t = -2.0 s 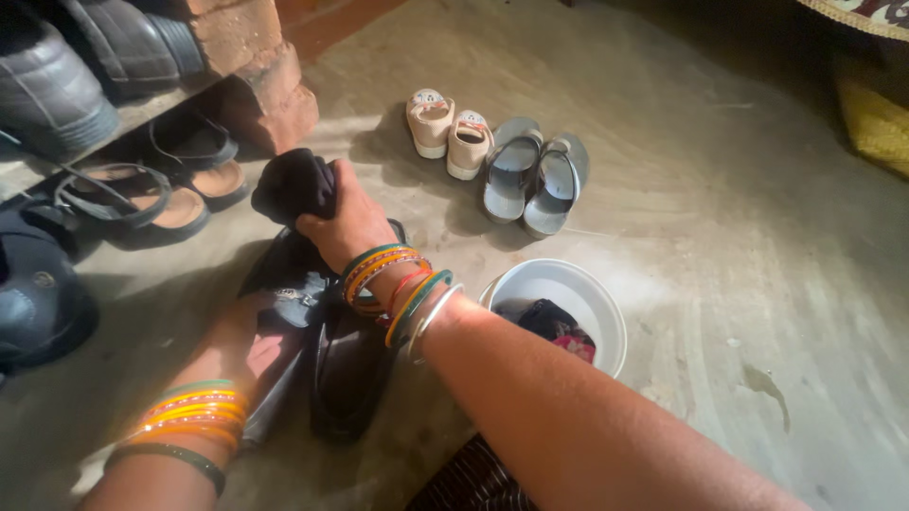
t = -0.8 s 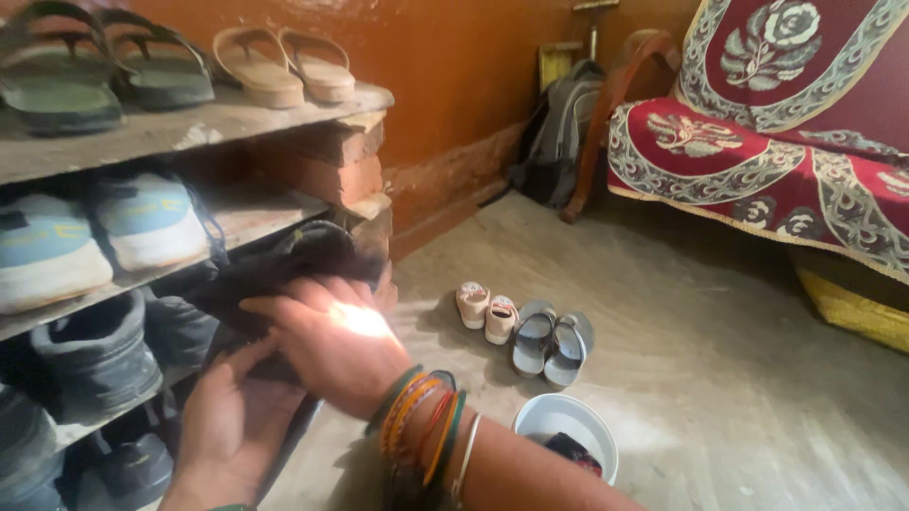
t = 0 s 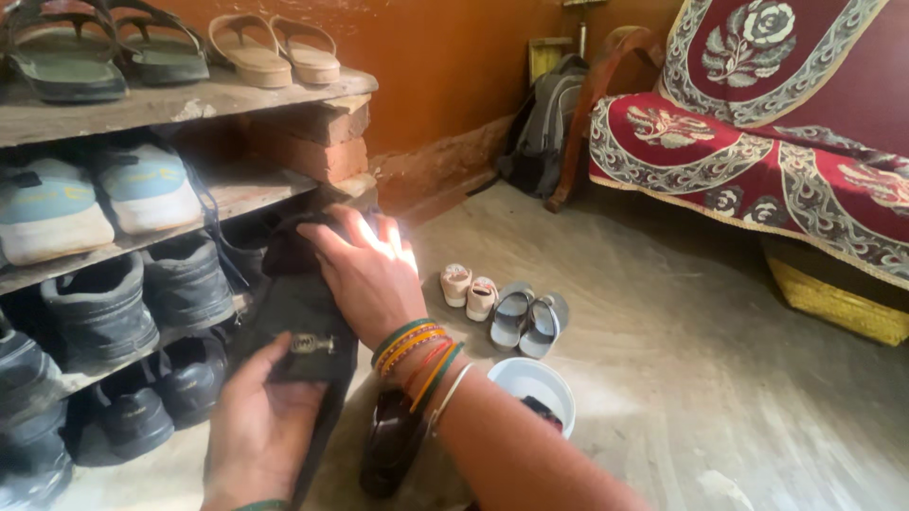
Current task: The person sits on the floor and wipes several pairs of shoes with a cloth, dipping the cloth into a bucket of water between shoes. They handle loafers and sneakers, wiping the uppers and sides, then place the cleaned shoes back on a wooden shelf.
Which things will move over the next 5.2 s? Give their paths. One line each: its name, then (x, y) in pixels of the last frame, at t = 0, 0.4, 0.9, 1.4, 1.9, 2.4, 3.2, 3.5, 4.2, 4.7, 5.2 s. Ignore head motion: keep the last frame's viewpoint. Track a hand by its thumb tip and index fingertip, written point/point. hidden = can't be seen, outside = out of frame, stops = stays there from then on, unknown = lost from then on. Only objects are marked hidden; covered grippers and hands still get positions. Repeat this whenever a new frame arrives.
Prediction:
black loafer with metal buckle: (298, 341) (294, 324) (295, 314) (285, 301) (294, 302) (287, 311) (314, 392) (315, 401) (330, 390) stops
black loafer with metal buckle: (393, 433) (393, 433) (393, 433) (393, 433) (393, 433) (393, 433) (393, 433) (393, 433) (411, 432) (420, 376) (389, 335)
dark wiping cloth: (301, 244) (344, 262) (335, 204) (315, 250) (316, 208) (332, 267) (352, 369) (357, 363) (420, 343) (432, 368) (424, 274)
left hand: (276, 338)/(290, 324) (275, 317)/(281, 306) (281, 310)/(290, 289) (189, 292)/(252, 265) (224, 296)/(278, 269) (215, 312)/(260, 283) (297, 377)/(314, 364) (286, 387)/(300, 386) (390, 390)/(396, 401) (395, 374)/(418, 379) (354, 340)/(381, 328)
right hand: (319, 258)/(303, 224) (381, 271)/(374, 250) (309, 237)/(288, 201) (350, 267)/(332, 243) (304, 236)/(287, 206) (337, 279)/(344, 250) (349, 376)/(341, 356) (341, 394)/(332, 377) (408, 362)/(409, 337) (423, 389)/(425, 365) (421, 285)/(437, 254)

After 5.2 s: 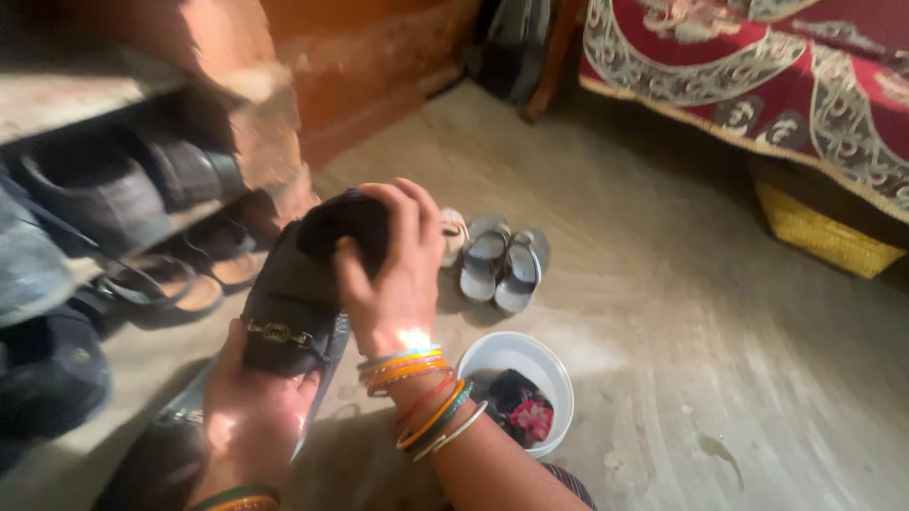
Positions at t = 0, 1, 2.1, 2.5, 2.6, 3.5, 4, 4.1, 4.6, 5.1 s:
black loafer with metal buckle: (163, 440) (163, 440) (163, 440) (163, 440) (163, 440) (163, 440) (192, 397) (192, 406) (188, 408) (216, 378)
black loafer with metal buckle: (291, 326) hidden hidden hidden hidden (202, 475) (277, 393) (277, 388) (264, 371) (279, 353)
dark wiping cloth: (345, 230) (154, 302) (109, 143) (190, 282) (287, 282) (403, 363) stops
left hand: (238, 327)/(286, 302) outside/(96, 284) outside/(105, 273) outside/(30, 267) outside/(30, 266) (271, 330)/(284, 329) (228, 422)/(195, 412) (233, 434)/(197, 428) (206, 450)/(201, 451) (241, 425)/(230, 388)
right hand: (340, 253)/(365, 198) (87, 462)/(24, 391) (135, 343)/(74, 257) (270, 394)/(234, 366) (332, 377)/(309, 343) (293, 375)/(285, 352) (288, 414)/(284, 359) (287, 414)/(279, 356) (288, 420)/(278, 367) (262, 440)/(267, 415)

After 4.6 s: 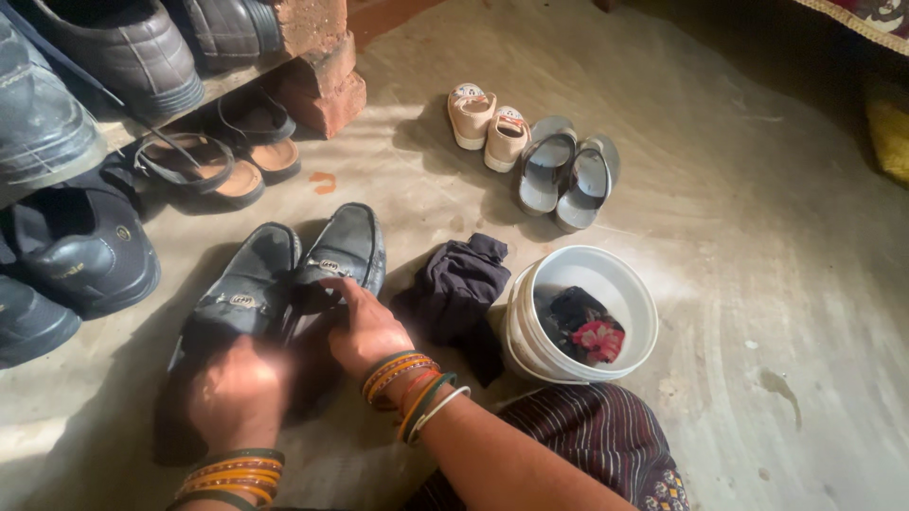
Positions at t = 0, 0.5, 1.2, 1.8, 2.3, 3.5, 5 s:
black loafer with metal buckle: (234, 312) (261, 285) (270, 272) (212, 44) hidden outside outside
black loafer with metal buckle: (334, 284) (348, 268) (368, 270) (364, 22) outside outside outside
left hand: (254, 355)/(248, 355) (286, 334)/(274, 296) (278, 315)/(257, 300) (263, 203)/(200, 117) outside outside outside
right hand: (339, 336)/(327, 281) (311, 353)/(315, 329) (331, 322)/(344, 284) (344, 107)/(356, 54) outside outside outside

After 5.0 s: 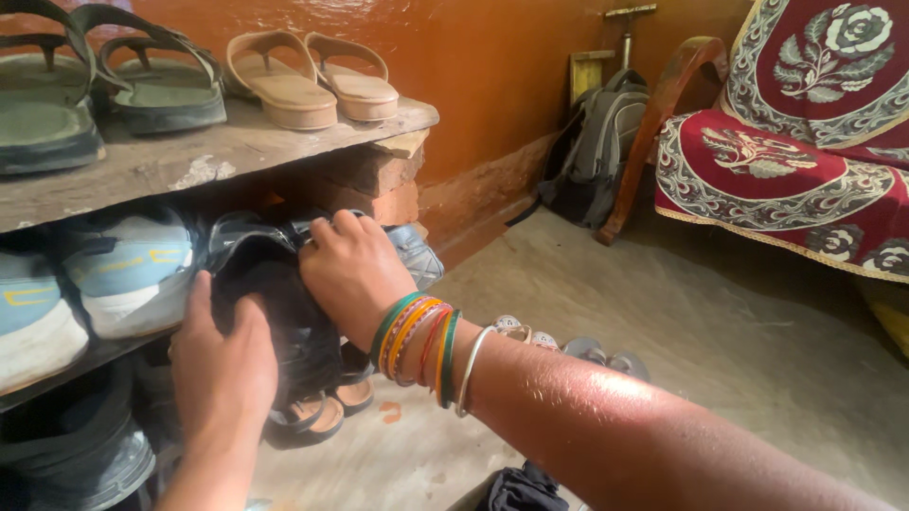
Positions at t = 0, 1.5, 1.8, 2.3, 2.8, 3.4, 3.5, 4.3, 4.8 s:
black loafer with metal buckle: (256, 284) (246, 276) (241, 258) (232, 253) (250, 254) (250, 244) (255, 247) (245, 245) (242, 235)
black loafer with metal buckle: (341, 255) (317, 221) (305, 219) (294, 217) (296, 216) (292, 213) (294, 217) (292, 235) (293, 234)
left hand: (248, 301)/(196, 277) (232, 260)/(207, 237) (295, 306)/(236, 261) (348, 303)/(279, 233) (327, 325)/(293, 296) (282, 292)/(252, 257) (289, 285)/(257, 257) (257, 281)/(240, 227) (259, 274)/(243, 222)
right hand: (332, 280)/(325, 270) (265, 247)/(268, 232) (269, 257)/(276, 241) (302, 244)/(315, 201) (292, 249)/(339, 219) (282, 239)/(319, 195) (280, 239)/(323, 200) (298, 270)/(306, 206) (292, 265)/(319, 197)

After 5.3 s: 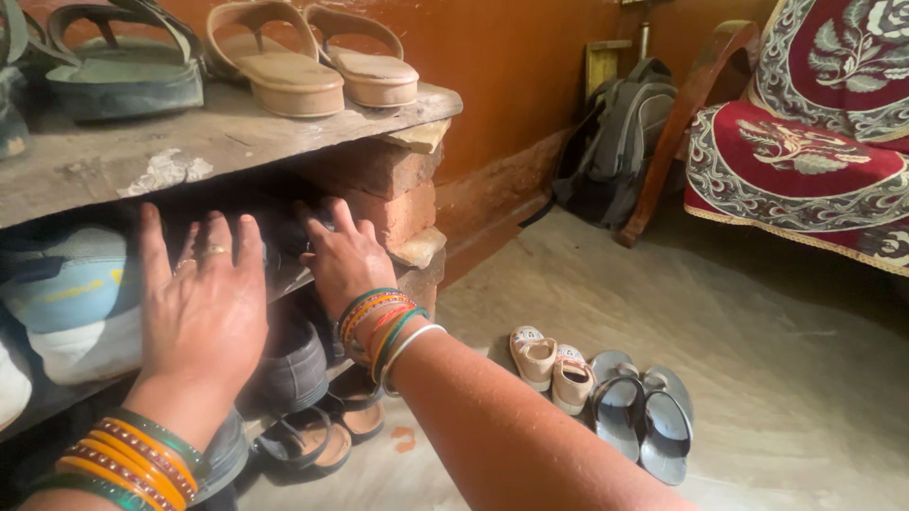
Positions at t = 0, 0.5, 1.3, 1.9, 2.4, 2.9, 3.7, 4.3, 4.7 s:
black loafer with metal buckle: (241, 234) (195, 269) stops
black loafer with metal buckle: (305, 230) (283, 237) stops
left hand: (242, 270)/(240, 216) (252, 348)/(257, 263) outside unknown
right hand: (309, 261)/(305, 218) (293, 316)/(279, 235) outside unknown

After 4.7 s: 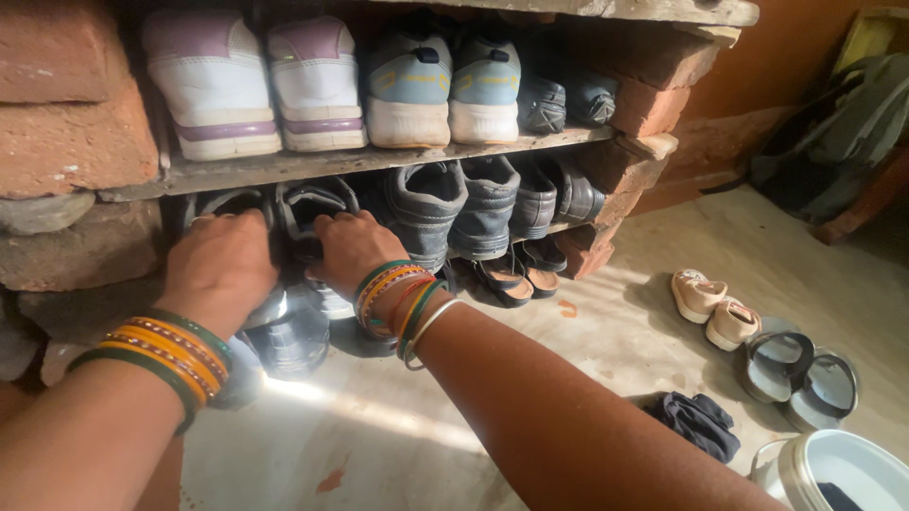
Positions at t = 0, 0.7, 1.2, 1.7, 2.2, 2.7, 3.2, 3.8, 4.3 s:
dark lace-up sneaker with grey trim: (230, 241) (209, 295) (169, 473) outside outside outside outside (635, 345) (585, 339)
dark lace-up sneaker with grey trim: (318, 234) (321, 263) (331, 359) outside outside outside (823, 449) (718, 353) (649, 342)
left hand: (262, 264)/(255, 246) (268, 321)/(256, 299) (259, 425)/(243, 378) outside/(280, 457) outside/(360, 508) outside (652, 434)/(635, 354) (621, 364)/(622, 325) (560, 386)/(571, 363)
right hand: (309, 274)/(323, 235) (323, 319)/(329, 267) (324, 401)/(323, 333) (380, 495)/(382, 416) outside/(466, 465) outside (738, 401)/(757, 311) (661, 369)/(685, 332) (593, 385)/(610, 357)

